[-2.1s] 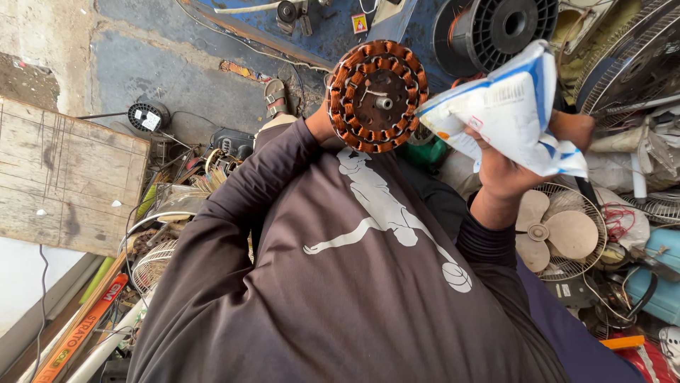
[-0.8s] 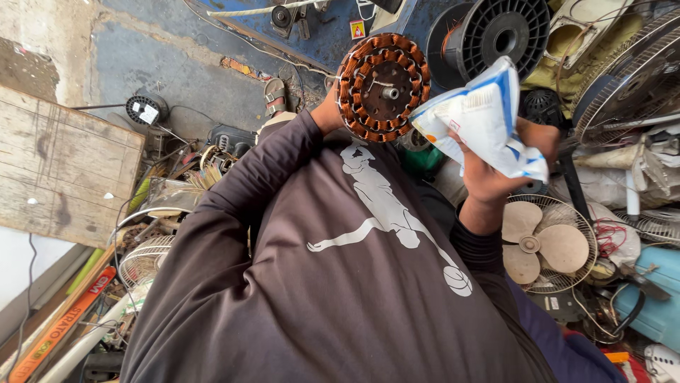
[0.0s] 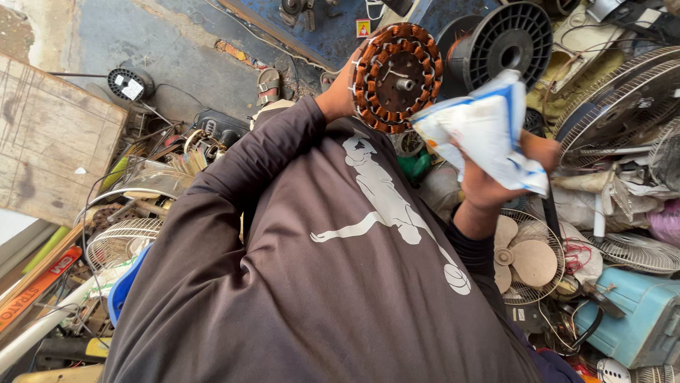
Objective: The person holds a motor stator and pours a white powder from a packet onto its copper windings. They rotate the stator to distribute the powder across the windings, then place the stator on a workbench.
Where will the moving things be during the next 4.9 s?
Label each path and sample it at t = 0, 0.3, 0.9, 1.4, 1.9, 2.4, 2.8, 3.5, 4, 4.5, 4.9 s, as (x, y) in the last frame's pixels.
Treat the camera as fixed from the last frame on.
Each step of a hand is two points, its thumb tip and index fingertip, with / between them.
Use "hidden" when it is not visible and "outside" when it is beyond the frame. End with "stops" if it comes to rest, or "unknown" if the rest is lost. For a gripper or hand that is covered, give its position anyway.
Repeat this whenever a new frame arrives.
copper-wound motor stator: (397, 79) (394, 86) (392, 88) (382, 119) (414, 115) (423, 123) (428, 122) (432, 114) stops
white and blue packet: (481, 132) (472, 132) (494, 119) (497, 194) (487, 175) (493, 182) (497, 184) (493, 163) (496, 152) (498, 146) (494, 133)
left hand: (385, 113)/(376, 38) (382, 119)/(379, 40) (380, 121)/(380, 58) (365, 134)/(382, 111) (397, 141)/(421, 83) (404, 147)/(413, 90) (415, 141)/(425, 106) (422, 128)/(426, 111) (429, 133)/(445, 108) (427, 139)/(450, 98) (423, 131)/(435, 105)
right hand: (448, 137)/(509, 133) (444, 136)/(498, 137) (489, 136)/(501, 116) (502, 224)/(492, 191) (464, 183)/(513, 179) (468, 181)/(509, 177) (471, 179)/(509, 174) (463, 161)/(505, 161) (463, 151)/(511, 147) (466, 151)/(512, 141) (466, 140)/(510, 130)

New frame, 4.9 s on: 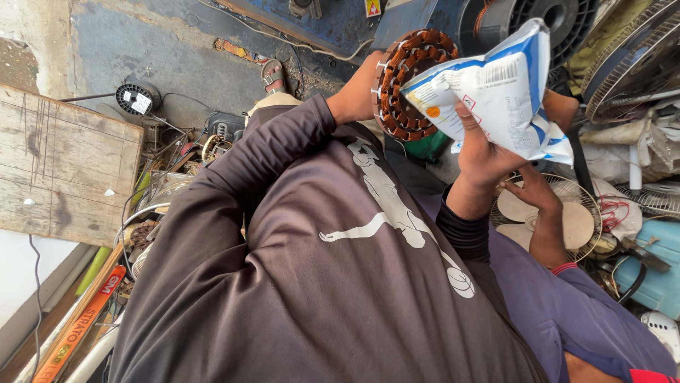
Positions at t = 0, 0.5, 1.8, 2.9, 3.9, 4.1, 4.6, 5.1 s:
copper-wound motor stator: (418, 84) (422, 85) (415, 80) (471, 86) (272, 77) (218, 74) outside (36, 142)
white and blue packet: (491, 96) (500, 83) (524, 46) (582, 119) (477, 180) (411, 168) (281, 49) (280, 29)
left hand: (413, 105)/(423, 75) (407, 105)/(409, 78) (403, 102)/(394, 53) (440, 51)/(418, 46) unknown
right hand: (461, 108)/(509, 89) (469, 97)/(560, 78) (481, 66)/(559, 35) (575, 136)/(569, 105) (475, 184)/(454, 165) (409, 176)/(380, 161) (293, 46)/(273, 39) (300, 2)/outside

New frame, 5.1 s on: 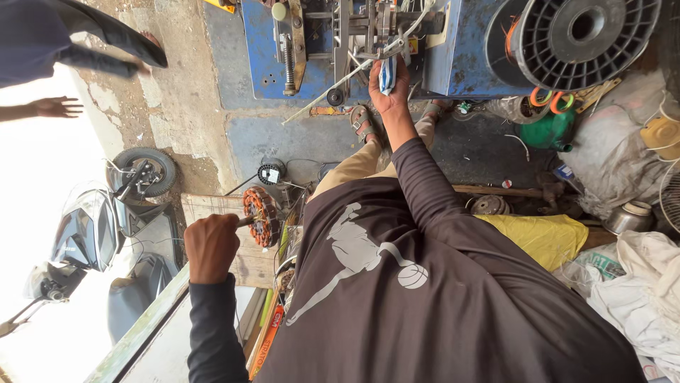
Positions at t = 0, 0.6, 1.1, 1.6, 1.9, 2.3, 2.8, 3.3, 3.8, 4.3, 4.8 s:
copper-wound motor stator: (261, 217) (268, 214) (272, 210) (281, 190) (285, 185) (295, 176) (348, 144) (405, 88) (426, 52) (440, 39) (472, 79)
white and blue packet: (388, 74) (377, 75) (335, 112) stops
large black spool of copper wire: (574, 32) (574, 32) (574, 32) (574, 32) (574, 32) (574, 32) (574, 32) outside (650, 93) (659, 102) (643, 105)
left hand: (223, 223)/(228, 233) (232, 223)/(237, 230) (238, 219)/(243, 231) (249, 194)/(254, 196) (252, 190)/(257, 195) (265, 181)/(272, 186) (309, 153)/(312, 164) (387, 77)/(368, 95) (419, 43)/(410, 37) (414, 44)/(409, 43) (496, 51)/(502, 32)
right hand: (400, 44)/(384, 46) (390, 47)/(374, 52) (439, 95)/(423, 90) (565, 374)/outside (654, 329)/outside outside (601, 38)/(613, 2) outside outside outside (674, 119)/outside

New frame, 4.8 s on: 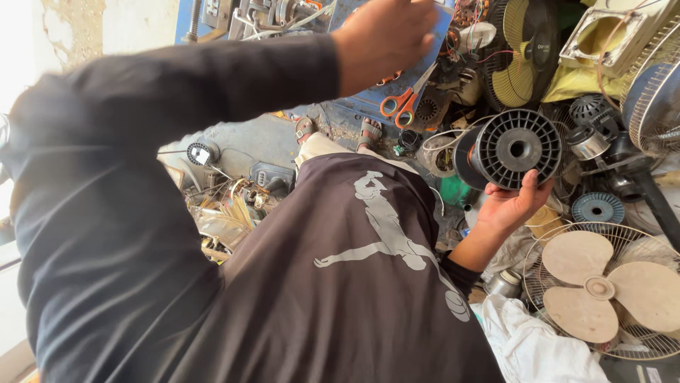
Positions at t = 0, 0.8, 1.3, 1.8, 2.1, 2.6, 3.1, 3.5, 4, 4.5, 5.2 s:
large black spool of copper wire: (513, 151) (471, 155) (466, 148) (451, 138) (454, 143) (559, 85) hidden hidden hidden hidden hidden
orange-handled scissors: (406, 103) (406, 103) (406, 103) (406, 103) (406, 103) (406, 103) (406, 103) (406, 103) (406, 103) (406, 103) (396, 141)
left hand: (395, 51)/(402, 37) (272, 184)/(269, 180) (273, 231)/(267, 225) (276, 228)/(274, 222) (280, 222)/(278, 217) (260, 221)/(257, 215) (257, 220)/(252, 215) (250, 159)/(246, 153) (146, 127)/(141, 120) (165, 165)/(163, 158) (190, 162)/(192, 159)
right hand: (536, 173)/(550, 160) (481, 159)/(485, 157) (473, 157)/(473, 149) (455, 146)/(457, 139) (457, 153)/(459, 146) (554, 90)/(573, 91) (490, 106)/(497, 103) (376, 180)/(379, 186) (50, 351)/(24, 345) (247, 191)/(252, 181) (367, 140)/(385, 137)

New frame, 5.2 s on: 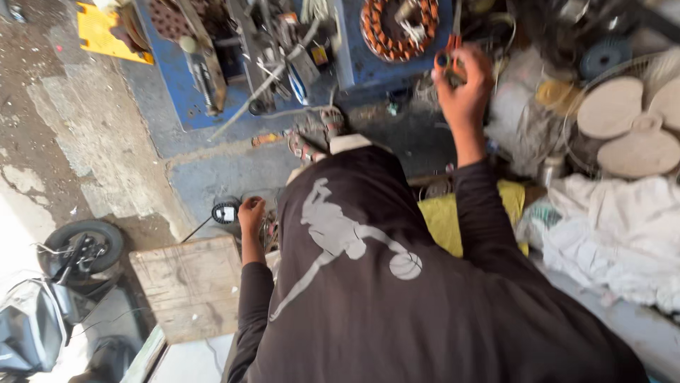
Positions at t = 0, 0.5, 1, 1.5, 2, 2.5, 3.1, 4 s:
orange-handled scissors: (452, 55) (443, 14) hidden hidden hidden hidden hidden hidden
left hand: (266, 197)/(264, 195) (268, 208)/(266, 205) (195, 245)/(176, 251) (93, 197)/(70, 181) (85, 205)/(87, 203) (37, 160)/(44, 162) outside outside
right hand: (432, 67)/(451, 52) (464, 22)/(479, 2) (322, 154)/(319, 148) (76, 185)/(64, 193) (146, 92)/(152, 88) (238, 46)/(240, 37) (243, 55)/(245, 44) (224, 69)/(237, 51)

